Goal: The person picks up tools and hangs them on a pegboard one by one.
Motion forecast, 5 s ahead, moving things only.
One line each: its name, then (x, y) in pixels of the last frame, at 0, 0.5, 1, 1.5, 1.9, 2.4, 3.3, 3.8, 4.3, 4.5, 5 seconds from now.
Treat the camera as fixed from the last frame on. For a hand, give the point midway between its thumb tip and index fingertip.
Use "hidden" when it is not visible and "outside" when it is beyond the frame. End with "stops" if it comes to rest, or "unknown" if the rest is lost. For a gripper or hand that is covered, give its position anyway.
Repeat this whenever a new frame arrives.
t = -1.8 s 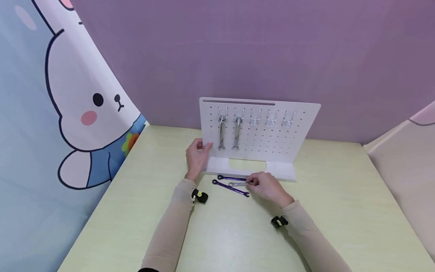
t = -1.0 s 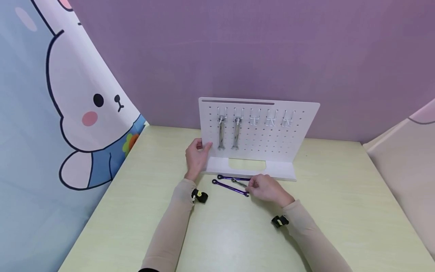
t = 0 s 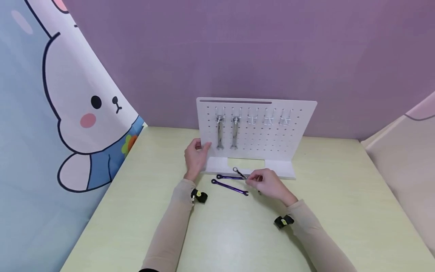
small silver wrench: (247, 181) (248, 175) (248, 170) (247, 166) (249, 162) (250, 157) (252, 149) (253, 146) (254, 144) stops
right hand: (245, 184) (246, 177) (246, 171) (246, 167) (247, 162) (248, 156) (250, 148) (250, 146) (251, 143) stops

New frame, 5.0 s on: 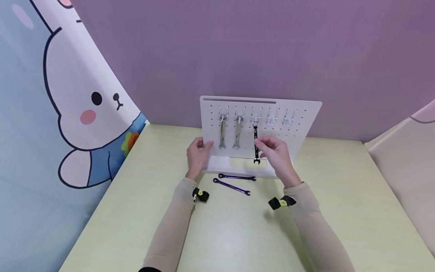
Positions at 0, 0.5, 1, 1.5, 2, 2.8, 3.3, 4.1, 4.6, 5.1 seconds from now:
small silver wrench: (256, 143) (256, 141) (255, 140) (255, 139) (254, 137) (253, 133) stops
right hand: (254, 141) (254, 140) (254, 138) (254, 138) (253, 138) (251, 135) (252, 135) (253, 135) (255, 136) (248, 151)

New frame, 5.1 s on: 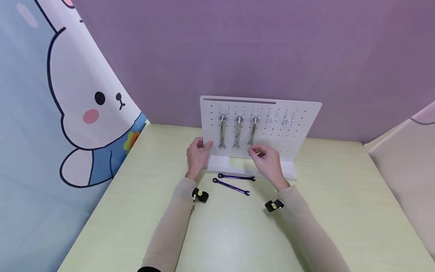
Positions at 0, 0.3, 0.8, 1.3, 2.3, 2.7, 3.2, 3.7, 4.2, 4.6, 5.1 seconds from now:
purple wrench: (231, 187) (231, 187) (231, 187) (231, 187) (232, 187) (231, 188) (232, 185) (230, 183) (233, 181) (237, 177) (239, 174)
right hand: (247, 151) (245, 160) (235, 175) (231, 187) (232, 190) (231, 192) (231, 189) (230, 186) (231, 184) (236, 181) (237, 177)

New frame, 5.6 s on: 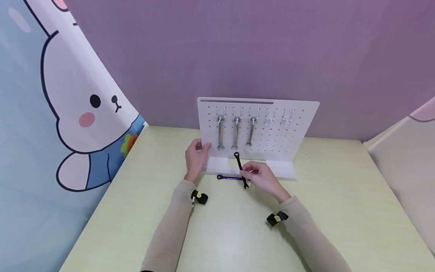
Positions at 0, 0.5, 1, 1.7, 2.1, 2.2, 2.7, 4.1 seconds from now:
purple wrench: (241, 171) (246, 165) (251, 160) (258, 152) (262, 148) (263, 147) (269, 144) (267, 139)
right hand: (240, 173) (244, 167) (249, 161) (257, 154) (261, 151) (262, 150) (266, 147) (265, 141)

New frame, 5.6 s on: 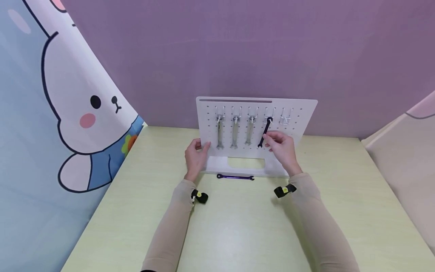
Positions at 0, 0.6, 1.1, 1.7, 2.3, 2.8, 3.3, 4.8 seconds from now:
right hand: (263, 135) (264, 135) (264, 136) (264, 137) (260, 144) (251, 156) (244, 166) (236, 181)

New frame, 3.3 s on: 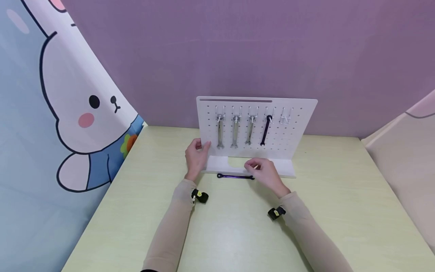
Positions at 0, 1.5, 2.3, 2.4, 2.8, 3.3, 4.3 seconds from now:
purple wrench: (236, 176) (236, 177) (236, 182) (236, 183) (235, 191) (234, 190) (234, 177)
right hand: (244, 167) (236, 182) (235, 185) (235, 186) (234, 194) (233, 194) (233, 181)

